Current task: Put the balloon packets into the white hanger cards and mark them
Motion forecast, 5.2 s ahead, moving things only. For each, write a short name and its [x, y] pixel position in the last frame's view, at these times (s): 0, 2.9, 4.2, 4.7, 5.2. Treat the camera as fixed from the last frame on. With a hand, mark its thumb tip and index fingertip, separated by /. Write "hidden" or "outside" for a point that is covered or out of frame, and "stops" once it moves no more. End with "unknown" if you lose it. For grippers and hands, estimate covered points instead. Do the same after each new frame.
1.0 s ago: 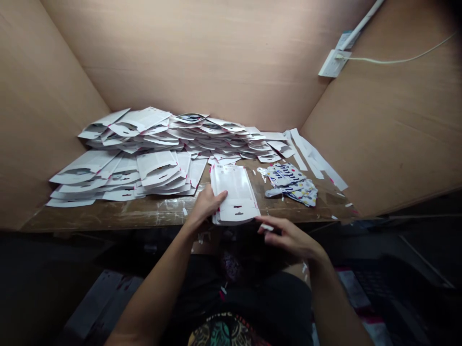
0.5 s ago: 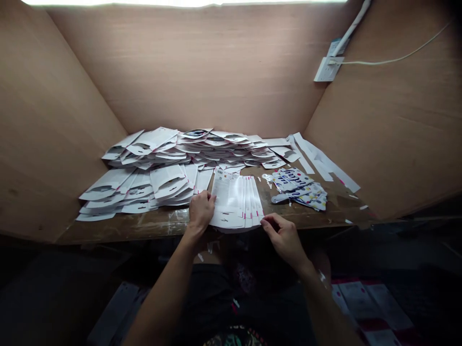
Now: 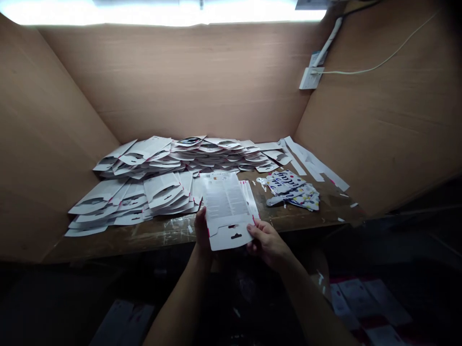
white hanger card: [226, 210] [219, 203] [226, 194] stops
folded polka-dot birthday balloon: [297, 192] hidden [249, 226] [234, 236] [226, 232]
left hand: [207, 204]/[233, 203] [205, 193]/[222, 189] [210, 189]/[243, 189] [213, 192]/[240, 190] [210, 192]/[239, 192]

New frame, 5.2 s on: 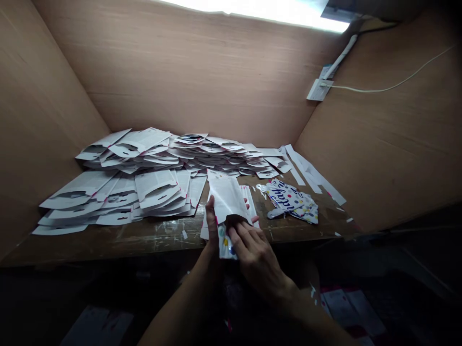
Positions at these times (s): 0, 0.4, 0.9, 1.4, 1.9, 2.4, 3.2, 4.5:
white hanger card: [228, 200] [233, 207] [223, 141] [206, 141] stops
white hanger card: hidden hidden [224, 212] [218, 201] [228, 221] [232, 223] [227, 211] [227, 205]
folded polka-dot birthday balloon: [227, 242] [239, 230] hidden hidden hidden hidden hidden hidden
folded polka-dot birthday balloon: [294, 201] [294, 201] [294, 201] [294, 201] [294, 201] [294, 201] [294, 198] [244, 234]
left hand: [215, 197]/[244, 199] [221, 201]/[249, 203] [219, 211]/[210, 204] [205, 197]/[205, 202] [208, 210]/[241, 207] [213, 209]/[251, 206] [212, 199]/[237, 196] [213, 199]/[243, 198]
right hand: [243, 243]/[230, 227] [237, 256]/[238, 229] [233, 145]/[233, 132] [263, 217]/[261, 215] [249, 243]/[244, 235] [257, 237]/[250, 230] [292, 178]/[298, 183] [248, 247]/[237, 224]

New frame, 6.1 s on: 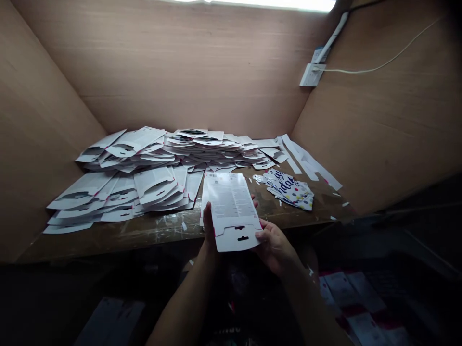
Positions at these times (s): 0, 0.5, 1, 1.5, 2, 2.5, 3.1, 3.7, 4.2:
white hanger card: [233, 210] [230, 211] [231, 210] [222, 204] [222, 202] [229, 193] [240, 202] [197, 133] [197, 133]
white hanger card: hidden hidden hidden hidden hidden hidden hidden [217, 198] [230, 208]
folded polka-dot birthday balloon: [289, 188] [289, 188] [289, 188] [289, 188] [310, 187] [247, 222] hidden hidden hidden
left hand: [210, 202]/[245, 195] [219, 204]/[244, 193] [214, 202]/[242, 193] [211, 196]/[231, 190] [205, 192]/[232, 189] [216, 191]/[242, 186] [218, 198]/[245, 194] [200, 194]/[200, 199] [210, 199]/[242, 193]
right hand: [252, 232]/[244, 221] [250, 220]/[249, 229] [252, 216]/[257, 226] [280, 192]/[278, 190] [320, 181]/[324, 185] [249, 239]/[235, 226] [226, 246]/[228, 228] [217, 164]/[218, 158] [247, 225]/[244, 222]

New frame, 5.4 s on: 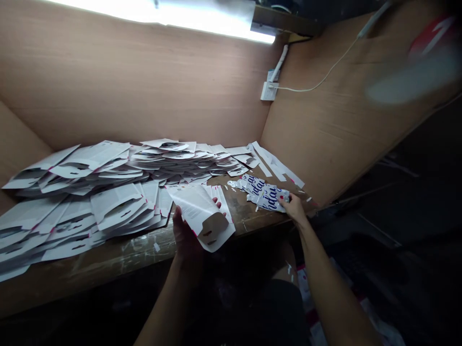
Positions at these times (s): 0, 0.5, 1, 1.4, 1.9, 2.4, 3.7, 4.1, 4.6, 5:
white hanger card: [202, 215] [204, 206] [219, 210] [164, 135] [166, 148] [166, 148] [166, 148] [166, 148] hidden hidden
white hanger card: hidden hidden hidden [205, 216] [210, 214] [211, 225] [203, 209] [206, 210] [175, 127] [155, 147]
white hanger card: hidden hidden hidden hidden hidden hidden hidden hidden [199, 219] [191, 213]
folded polka-dot birthday balloon: [269, 195] [226, 244] [223, 250] hidden hidden hidden hidden hidden hidden hidden
folded polka-dot birthday balloon: hidden [261, 193] [261, 193] [261, 193] [261, 193] [261, 193] [234, 239] [222, 228] hidden hidden
left hand: [179, 206]/[211, 201] [186, 201]/[216, 197] [195, 207]/[221, 204] [190, 217]/[182, 213] [179, 210]/[191, 208] [181, 214]/[220, 204] [182, 201]/[211, 194] [188, 207]/[219, 201] [195, 216]/[185, 212] [174, 208]/[173, 214]
right hand: [278, 192]/[283, 197] [237, 246]/[217, 239] [215, 247]/[211, 231] [162, 149]/[164, 143] [216, 230]/[212, 221] [230, 226]/[224, 225] [241, 245]/[240, 245] [211, 260]/[210, 235] [168, 145]/[167, 138] [220, 205]/[225, 200]

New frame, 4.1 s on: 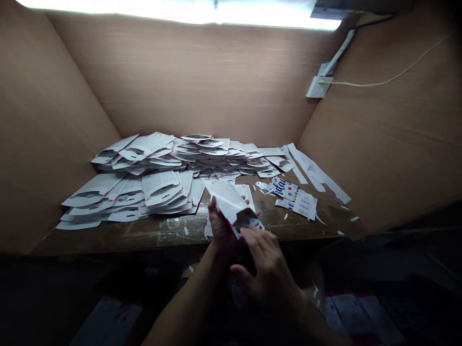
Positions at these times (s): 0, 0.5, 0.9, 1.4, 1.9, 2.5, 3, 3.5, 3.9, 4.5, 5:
white hanger card: [231, 205] [213, 121] [193, 139] stops
white hanger card: hidden [226, 211] [222, 205] [229, 218] [231, 215] [206, 207] [215, 204] [223, 198] [219, 204] [253, 160] [153, 155]
folded polka-dot birthday balloon: [282, 189] [282, 189] [282, 189] [282, 189] [282, 189] [282, 189] [284, 193] [229, 233] [222, 235] hidden hidden
left hand: [220, 199]/[248, 198] [222, 208]/[213, 203] [205, 197]/[204, 202] [204, 206]/[244, 202] [213, 201]/[240, 199] [188, 196]/[218, 192] [192, 192]/[216, 187] [201, 196]/[230, 192] [204, 199]/[232, 198] [225, 207]/[206, 193] [196, 198]/[193, 196]
right hand: [236, 254]/[238, 229] [211, 137]/[210, 130] [250, 202]/[254, 198] [247, 238]/[243, 227] [266, 215]/[248, 226] [282, 177]/[289, 176] [281, 193]/[283, 193] [246, 237]/[234, 232] [242, 230]/[233, 231] [243, 182]/[244, 170] [234, 194]/[241, 189]

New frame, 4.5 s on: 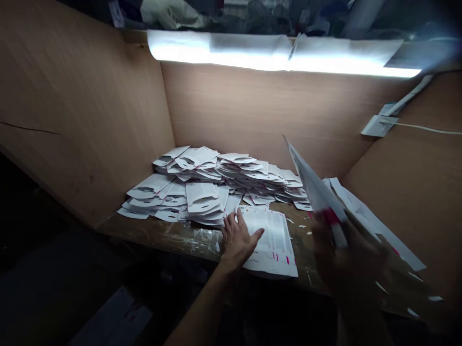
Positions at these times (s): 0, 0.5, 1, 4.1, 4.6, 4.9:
white hanger card: [315, 192] [217, 168] stops
white hanger card: [255, 238] [252, 231] [271, 246] [133, 243] [144, 197] [168, 216]
folded polka-dot birthday balloon: [350, 249] [350, 249] [350, 249] [299, 278] [283, 289] [275, 290]
left hand: [266, 231]/[245, 211] [238, 214]/[234, 210] [250, 223]/[285, 229] [101, 243]/[145, 220] [112, 190]/[147, 180] [139, 206]/[178, 193]
right hand: [302, 213]/[302, 200] [282, 221]/[286, 216] [291, 273]/[282, 256] [304, 286]/[300, 267] [286, 287]/[280, 275] unknown

